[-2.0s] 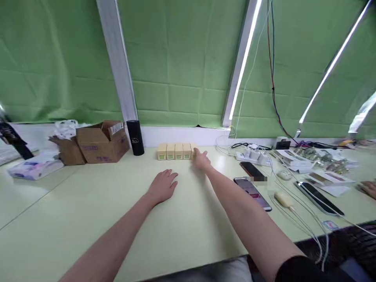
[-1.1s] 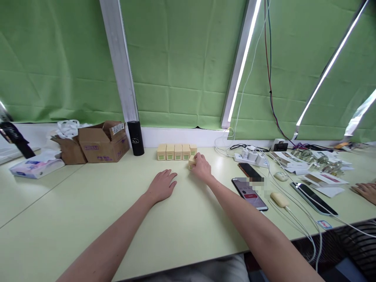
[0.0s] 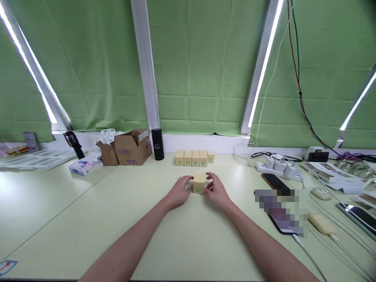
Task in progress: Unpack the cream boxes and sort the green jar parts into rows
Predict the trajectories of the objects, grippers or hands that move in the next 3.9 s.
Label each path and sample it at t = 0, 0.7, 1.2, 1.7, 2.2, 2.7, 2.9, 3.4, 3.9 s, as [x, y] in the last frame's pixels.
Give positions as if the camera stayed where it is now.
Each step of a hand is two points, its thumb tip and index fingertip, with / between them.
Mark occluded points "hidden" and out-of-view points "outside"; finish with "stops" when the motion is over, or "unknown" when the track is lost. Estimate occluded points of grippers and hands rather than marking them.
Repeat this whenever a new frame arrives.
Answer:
small cream carton with green label: [199, 183] [199, 182] [197, 182] [197, 181] [196, 180] [201, 176] [202, 176] [202, 179] [204, 180]
left hand: [188, 189]/[193, 178] [186, 185]/[190, 179] [187, 187]/[190, 178] [204, 188]/[192, 178] [197, 186]/[192, 177] [195, 181]/[198, 171] [196, 181]/[201, 173] [196, 183]/[203, 175] [197, 186]/[204, 176]
right hand: [205, 189]/[206, 175] [209, 184]/[208, 176] [211, 182]/[210, 176] [211, 182]/[211, 175] [209, 180]/[209, 174] [208, 179]/[211, 168] [207, 182]/[208, 170] [206, 184]/[208, 171] [205, 184]/[207, 171]

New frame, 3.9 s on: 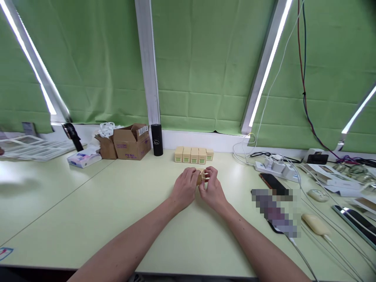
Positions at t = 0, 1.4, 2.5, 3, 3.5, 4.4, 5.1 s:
small cream carton with green label: [201, 177] [199, 174] [198, 175] [199, 176] [200, 181] [191, 169] [190, 170]
green jar collar: hidden hidden [196, 177] [198, 177] [204, 176] [215, 174] [211, 178]
clear square jar body: hidden hidden hidden hidden hidden [211, 172] [210, 182]
left hand: [194, 183]/[202, 173] [193, 183]/[196, 171] [192, 184]/[197, 166] [193, 185]/[198, 168] [195, 187]/[203, 172] [188, 178]/[189, 161] [190, 170]/[183, 163]
right hand: [202, 182]/[205, 169] [209, 173]/[214, 165] [208, 178]/[204, 171] [206, 183]/[200, 174] [204, 179]/[203, 182] [218, 168]/[219, 171] [214, 172]/[214, 170]

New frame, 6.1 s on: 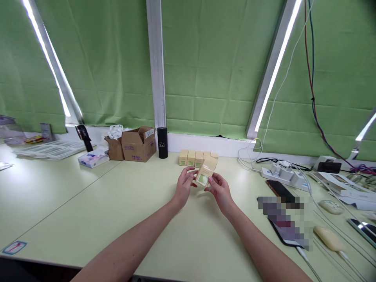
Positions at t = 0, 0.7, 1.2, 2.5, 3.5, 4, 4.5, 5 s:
left hand: [195, 173]/[195, 170] [204, 181]/[202, 171] [202, 182]/[200, 172] [200, 179]/[200, 174] [201, 180]/[200, 176] [204, 180]/[200, 178] [194, 176]/[195, 174] [190, 176]/[197, 178]
right hand: [209, 177]/[208, 174] [209, 177]/[209, 174] [206, 179]/[208, 175] [208, 178]/[209, 173] [207, 179]/[207, 174] [206, 179]/[208, 175] [200, 186]/[205, 179] [196, 191]/[199, 191]

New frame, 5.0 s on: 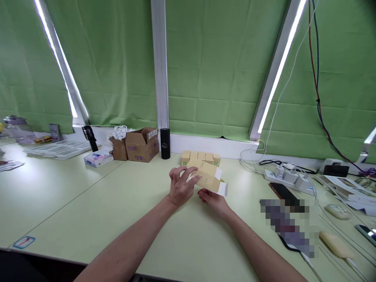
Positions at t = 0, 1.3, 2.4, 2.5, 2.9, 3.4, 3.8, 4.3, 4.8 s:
small cream carton with green label: [206, 175] [168, 171] [170, 167] [173, 169] [167, 172] stops
green jar collar: [221, 183] [221, 183] [219, 183] [218, 181] [215, 175] [213, 176] [209, 176] [205, 178] [205, 179]
clear square jar body: hidden [220, 187] [218, 188] [217, 186] [213, 179] [212, 180] stops
left hand: [192, 177]/[199, 179] [165, 171]/[160, 171] [172, 166]/[170, 162] [176, 166]/[175, 162] [195, 180]/[198, 175] [196, 177]/[198, 181] [197, 174]/[199, 176] [201, 177]/[201, 176] [199, 178]/[201, 179]
right hand: [198, 192]/[200, 192] [198, 193]/[201, 186] [219, 190]/[221, 181] [216, 187]/[219, 179] [220, 176]/[215, 177] [218, 177]/[214, 177] [211, 180]/[213, 172] [205, 185]/[212, 172] [208, 186]/[213, 172]

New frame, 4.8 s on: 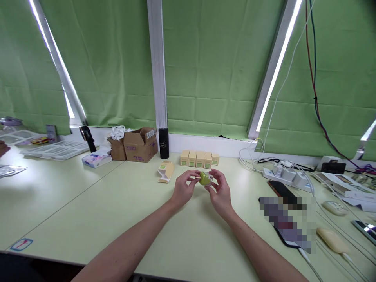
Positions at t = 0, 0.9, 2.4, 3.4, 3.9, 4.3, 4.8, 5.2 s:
green jar collar: [204, 179] [202, 181] [194, 177] [197, 183] [205, 180] stops
clear square jar body: [208, 179] [205, 182] [219, 176] stops
white inner jar cup: hidden hidden [198, 178] [200, 184] [210, 181] [211, 180] [205, 180] [204, 181]
left hand: [198, 177]/[200, 178] [198, 177]/[199, 180] [193, 172]/[189, 176] [196, 183]/[193, 182] [195, 174]/[193, 180] [198, 177]/[195, 175] [204, 179]/[203, 175] [205, 181]/[204, 177]
right hand: [207, 185]/[211, 171] [202, 191]/[206, 173] [221, 180]/[221, 171] [205, 189]/[198, 179] [208, 180]/[209, 178] [208, 180]/[211, 177] [204, 184]/[208, 175] [206, 185]/[205, 176]

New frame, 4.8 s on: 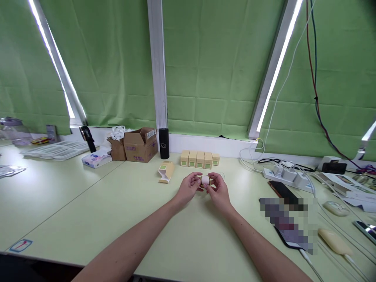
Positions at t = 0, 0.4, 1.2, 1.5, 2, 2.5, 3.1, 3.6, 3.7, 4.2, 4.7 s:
left hand: [204, 180]/[203, 175] [205, 181]/[204, 177] [202, 184]/[206, 180] [201, 183]/[205, 181] [202, 187]/[204, 176] [202, 187]/[203, 180] [202, 183]/[205, 176] [202, 183]/[206, 179] [202, 183]/[207, 179] [202, 180]/[207, 178] [206, 185]/[204, 178]
right hand: [205, 184]/[209, 176] [206, 186]/[205, 177] [206, 186]/[201, 180] [206, 186]/[201, 180] [209, 188]/[200, 181] [203, 185]/[205, 180] [206, 186]/[203, 179] [206, 185]/[202, 180] [206, 185]/[202, 179] [206, 184]/[202, 179] [207, 183]/[205, 180]

